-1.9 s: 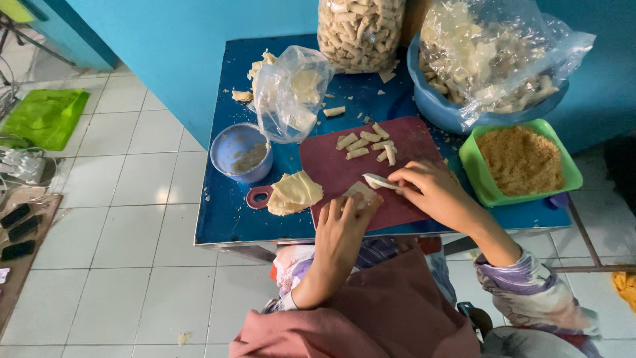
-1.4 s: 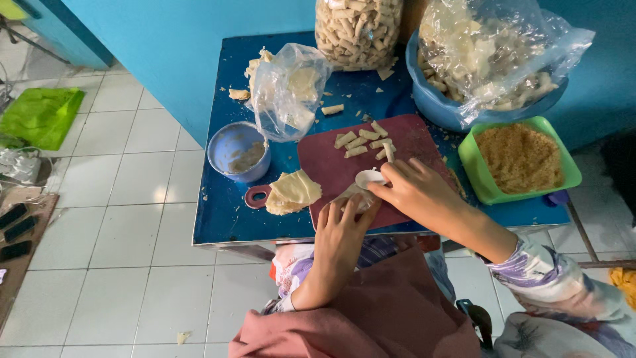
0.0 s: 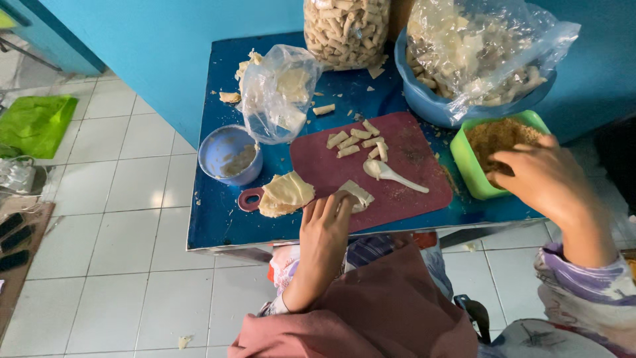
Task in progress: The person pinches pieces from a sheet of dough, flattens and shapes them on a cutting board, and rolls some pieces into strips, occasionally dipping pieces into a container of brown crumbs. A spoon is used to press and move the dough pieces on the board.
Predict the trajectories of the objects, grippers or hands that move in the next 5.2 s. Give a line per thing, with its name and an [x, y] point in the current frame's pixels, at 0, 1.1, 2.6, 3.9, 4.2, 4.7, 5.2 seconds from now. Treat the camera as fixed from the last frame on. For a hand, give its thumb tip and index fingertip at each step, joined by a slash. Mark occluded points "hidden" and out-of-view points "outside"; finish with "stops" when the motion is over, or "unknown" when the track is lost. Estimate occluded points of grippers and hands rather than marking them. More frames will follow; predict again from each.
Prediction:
left hand: [343, 220]/[350, 199] [333, 205]/[325, 196] [347, 202]/[341, 189] [342, 204]/[340, 200] [346, 200]/[339, 198] [345, 209]/[344, 198] [343, 205]/[345, 198]
right hand: [491, 172]/[495, 157] [375, 189]/[378, 188] [365, 200]/[366, 194] [355, 213]/[355, 201] [355, 201]/[354, 195] [357, 209]/[356, 196] [360, 205]/[359, 194]

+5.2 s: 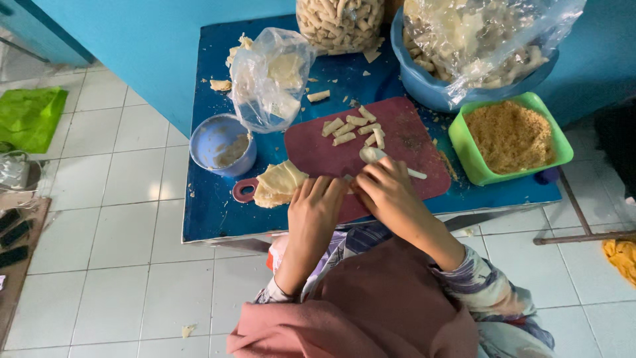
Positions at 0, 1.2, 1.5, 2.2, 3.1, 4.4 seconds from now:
thin pale dough wrapper: [349, 181] [353, 140] [354, 129] stops
thin pale dough wrapper: hidden hidden hidden [294, 178] [294, 182] [354, 186]
thin pale dough wrapper: hidden hidden hidden hidden [291, 181] [351, 187]
left hand: [341, 193]/[342, 186] [305, 196]/[292, 179] [303, 186]/[294, 183] [294, 187]/[293, 184] [286, 184]/[283, 182] [339, 205]/[340, 197]
right hand: [357, 193]/[357, 182] [351, 137]/[351, 119] [331, 182]/[324, 173] [310, 189]/[310, 181] [309, 191]/[306, 181] [356, 192]/[365, 179]

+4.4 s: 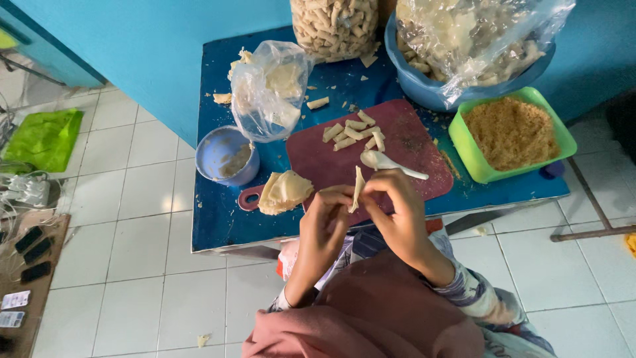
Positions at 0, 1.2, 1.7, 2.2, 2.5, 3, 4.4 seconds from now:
white plastic spoon: [389, 164] [389, 164] [385, 163] [381, 165] [373, 170] [369, 166] [392, 165]
thin pale dough wrapper: [358, 189] [330, 188] [352, 191] [358, 189] stops
thin pale dough wrapper: [356, 190] [288, 194] [297, 177] [299, 183] stops
left hand: [344, 209]/[345, 201] [262, 194]/[275, 194] [306, 183]/[301, 179] [344, 209]/[349, 196] [347, 215]/[350, 200] [346, 214]/[351, 199] [340, 199]/[333, 196]
right hand: [361, 195]/[368, 182] [350, 186]/[352, 184] [388, 176]/[392, 166] [398, 176]/[384, 165] [388, 182]/[361, 175] [386, 183]/[365, 168] [506, 147]/[508, 149]

